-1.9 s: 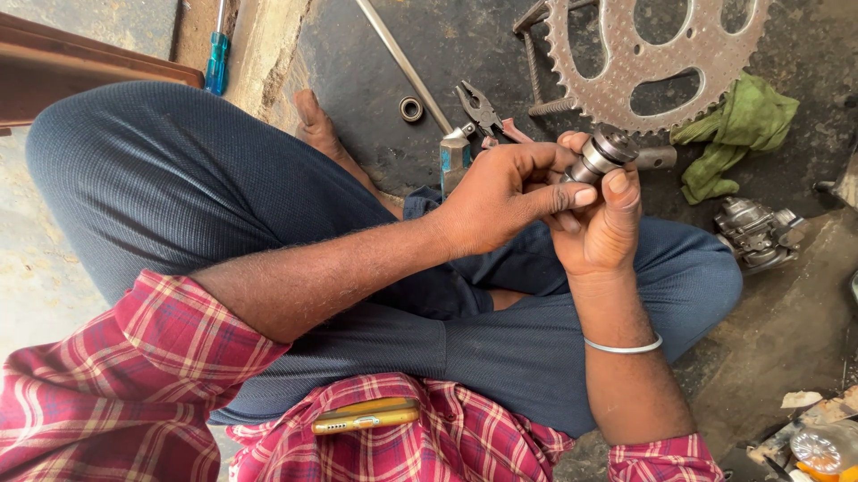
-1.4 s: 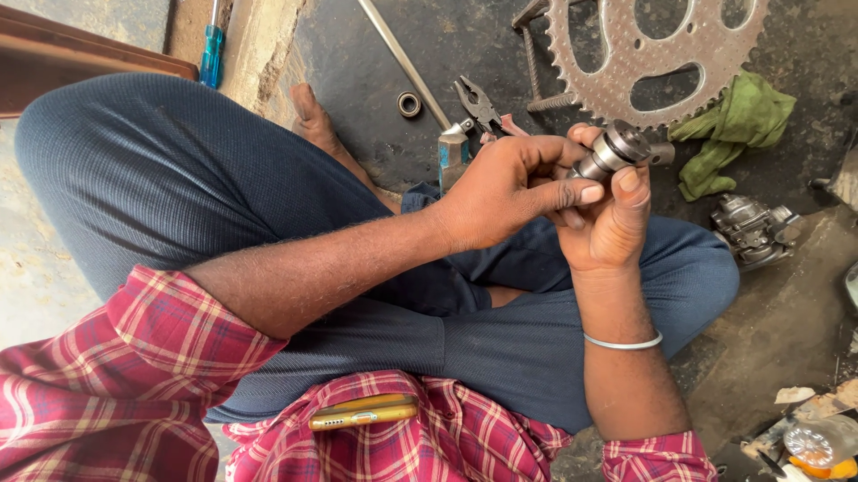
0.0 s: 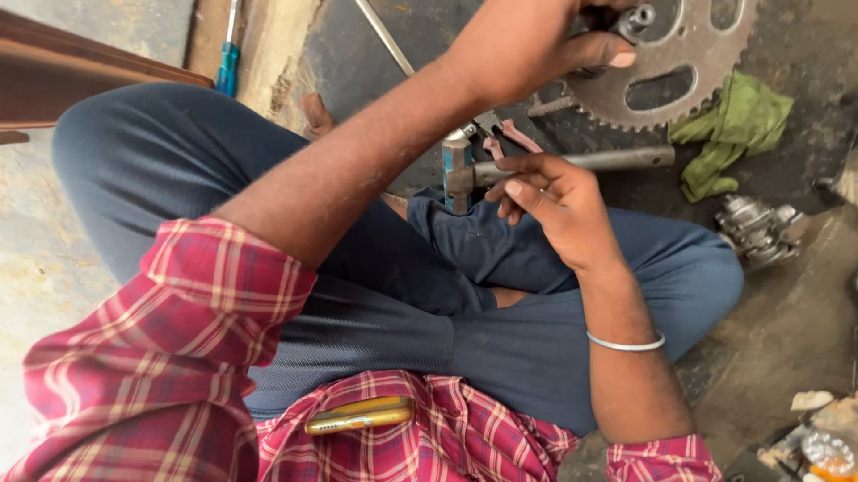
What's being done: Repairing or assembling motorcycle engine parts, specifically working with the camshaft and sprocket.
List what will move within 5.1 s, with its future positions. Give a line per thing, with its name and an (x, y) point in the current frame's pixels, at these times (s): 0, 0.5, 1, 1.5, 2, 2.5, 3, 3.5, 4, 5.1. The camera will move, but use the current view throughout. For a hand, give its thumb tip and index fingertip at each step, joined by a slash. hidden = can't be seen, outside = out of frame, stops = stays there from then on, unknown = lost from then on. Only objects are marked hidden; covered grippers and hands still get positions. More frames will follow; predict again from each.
steel camshaft: (625, 24) (618, 43) (613, 59) (613, 59) (613, 59) (634, 28) (627, 39) (621, 38) (608, 37) (615, 40)
small ball bearing: hidden hidden hidden hidden (533, 144) (643, 12) (641, 21) (647, 25) (637, 33) (674, 41)
right hand: (511, 186)/(499, 167) (503, 189)/(495, 168) (471, 165)/(478, 155) (464, 110)/(473, 85) (596, 146)/(568, 129) (646, 46)/outside (637, 45)/(678, 0) (646, 48)/outside (647, 62)/(702, 21) (731, 31)/(707, 37)

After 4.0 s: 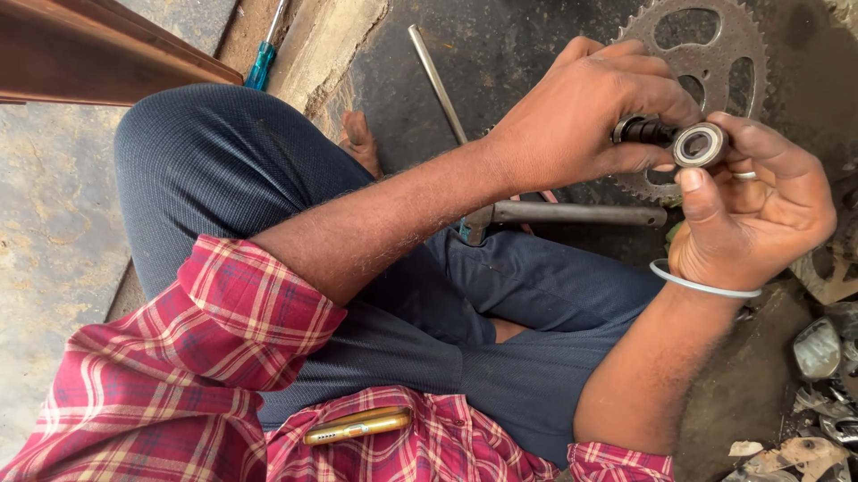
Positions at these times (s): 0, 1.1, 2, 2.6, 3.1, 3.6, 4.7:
steel camshaft: (646, 131) (653, 136) (646, 126) (633, 133) (629, 136) (634, 136) (638, 130)
small ball bearing: (698, 145) (725, 156) (687, 127) (670, 144) (670, 142) (672, 143) (679, 133)
left hand: (665, 169)/(690, 121) (672, 186)/(709, 111) (645, 160)/(658, 105) (639, 159)/(672, 116) stops
right hand: (686, 164)/(735, 142) (752, 154)/(728, 152) (654, 140)/(706, 103) (628, 149)/(693, 119) (621, 150)/(697, 118) (631, 152)/(694, 125) (661, 152)/(697, 126)

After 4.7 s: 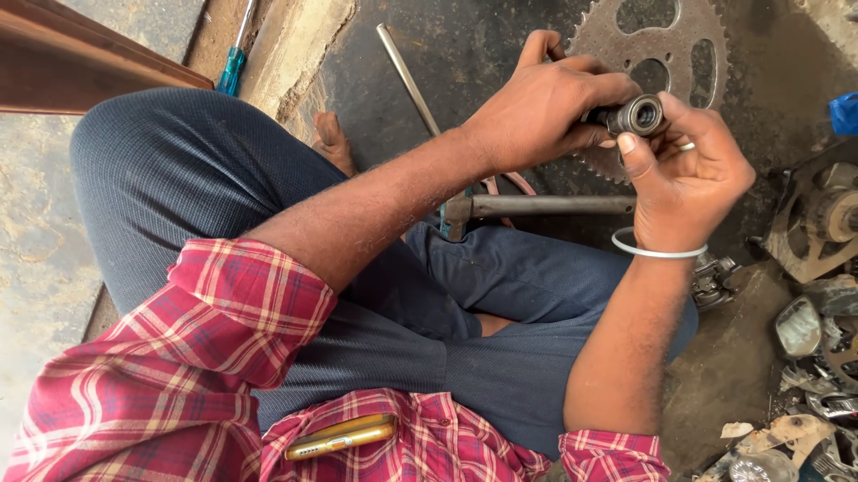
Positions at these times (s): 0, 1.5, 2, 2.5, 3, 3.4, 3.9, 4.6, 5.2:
steel camshaft: (606, 116) (602, 94) (602, 88) (612, 107) (614, 112) (619, 95) (655, 146) (629, 121) (610, 120)
small ball bearing: (643, 115) (638, 98) (636, 72) (639, 56) (644, 38) (636, 41) (637, 69) (636, 74) (640, 84)
left hand: (610, 145)/(636, 97) (639, 129)/(659, 70) (639, 95)/(644, 46) (634, 47)/(622, 49) (647, 60)/(598, 68) (637, 61)/(601, 70) (639, 97)/(634, 61) (636, 104)/(634, 62) (638, 116)/(651, 64)
right hand: (628, 134)/(659, 108) (482, 228)/(488, 188) (483, 226)/(486, 180) (636, 136)/(653, 119) (614, 115)/(641, 92) (625, 94)/(636, 77) (645, 146)/(685, 137) (607, 126)/(643, 105) (590, 127)/(624, 109)

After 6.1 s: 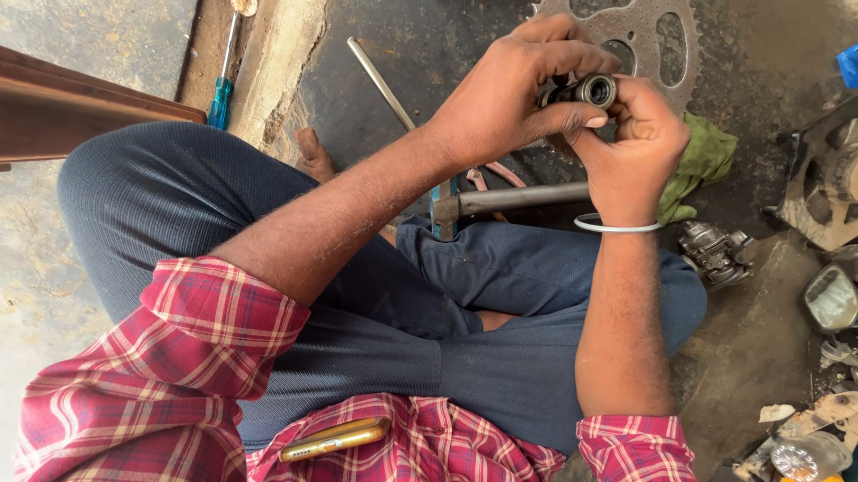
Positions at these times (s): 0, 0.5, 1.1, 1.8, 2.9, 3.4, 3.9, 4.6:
steel camshaft: (566, 94) (559, 90) (570, 92) (567, 90) (559, 84) (556, 81) (553, 79) (560, 75)
small ball bearing: (598, 91) (594, 92) (601, 84) (599, 79) (594, 72) (589, 70) (591, 68) (594, 64)
steel hammer with blue-painted head: (520, 198) (520, 198) (520, 198) (521, 239) (748, 161) (700, 164) (643, 147) (680, 118)
left hand: (597, 125)/(611, 62) (595, 125)/(609, 65) (595, 127)/(608, 55) (578, 114)/(595, 38) (572, 112)/(588, 45) (590, 108)/(597, 38) (583, 96)/(592, 39) (584, 99)/(580, 48)
right hand: (558, 107)/(591, 93) (558, 109)/(588, 90) (471, 235)/(470, 196) (483, 251)/(480, 210) (696, 183)/(744, 139) (660, 171)/(697, 124) (607, 142)/(658, 80) (643, 104)/(699, 36)

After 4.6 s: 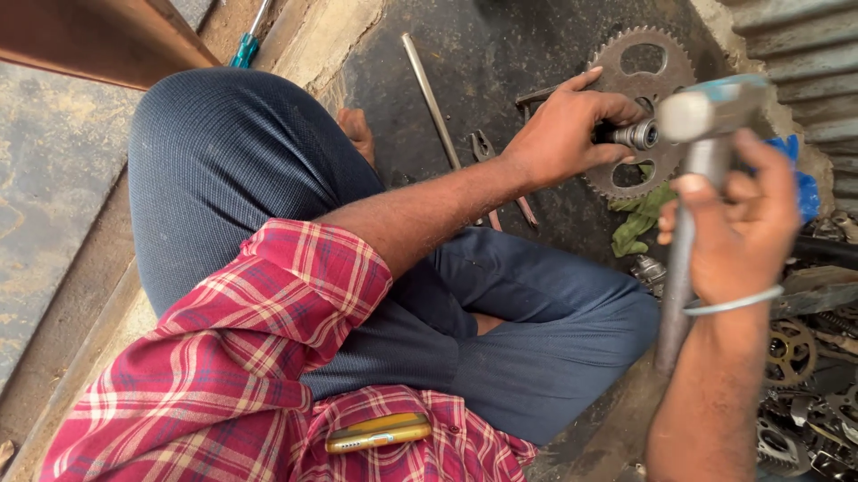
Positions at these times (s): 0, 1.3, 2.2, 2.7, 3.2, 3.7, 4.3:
small ball bearing: (646, 134) hidden (649, 135) (650, 137) (648, 135) (648, 137) (666, 140)
steel hammer with blue-painted head: (697, 194) (691, 206) (705, 195) (723, 188) (721, 200) (728, 196) (610, 330)
left hand: (630, 159)/(639, 118) (627, 163)/(640, 129) (628, 160)/(640, 129) (628, 163)/(641, 130) (627, 162)/(640, 128) (626, 164)/(638, 129) (638, 156)/(658, 119)
right hand: (691, 178)/(738, 140) (674, 197)/(708, 157) (687, 187)/(724, 139) (703, 181)/(743, 134) (708, 193)/(750, 148) (719, 187)/(751, 152) (645, 307)/(623, 285)

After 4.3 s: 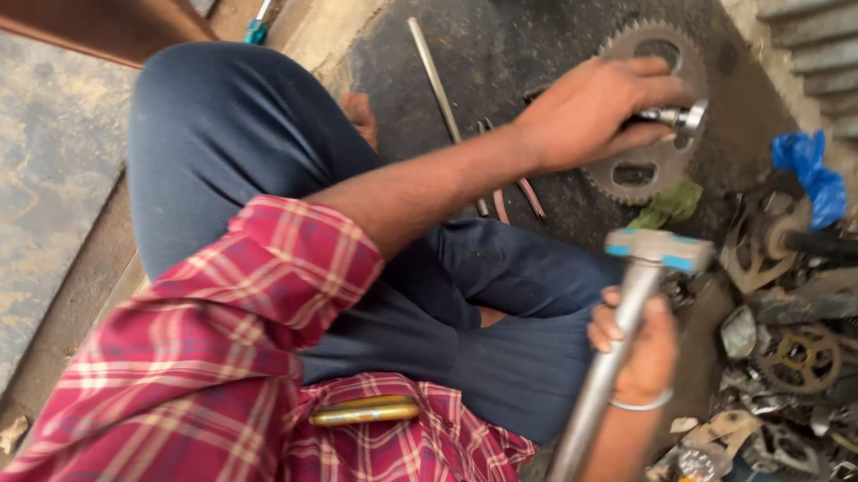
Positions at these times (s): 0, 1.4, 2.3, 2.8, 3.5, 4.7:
steel camshaft: (664, 116) (678, 150) (665, 143) (677, 140) (657, 138) (655, 138)
steel hammer with blue-painted head: (623, 321) (830, 306) (739, 239) (787, 240) (734, 221) (721, 233)
left hand: (664, 137)/(688, 96) (655, 165)/(688, 132) (644, 165)/(652, 141) (646, 163)/(655, 137) (633, 158)/(649, 132) (628, 156)/(649, 127)
right hand: (663, 299)/(640, 275) (790, 332)/(804, 292) (762, 233)/(751, 222) outside/(778, 248) (738, 201)/(750, 190) (724, 208)/(724, 192)

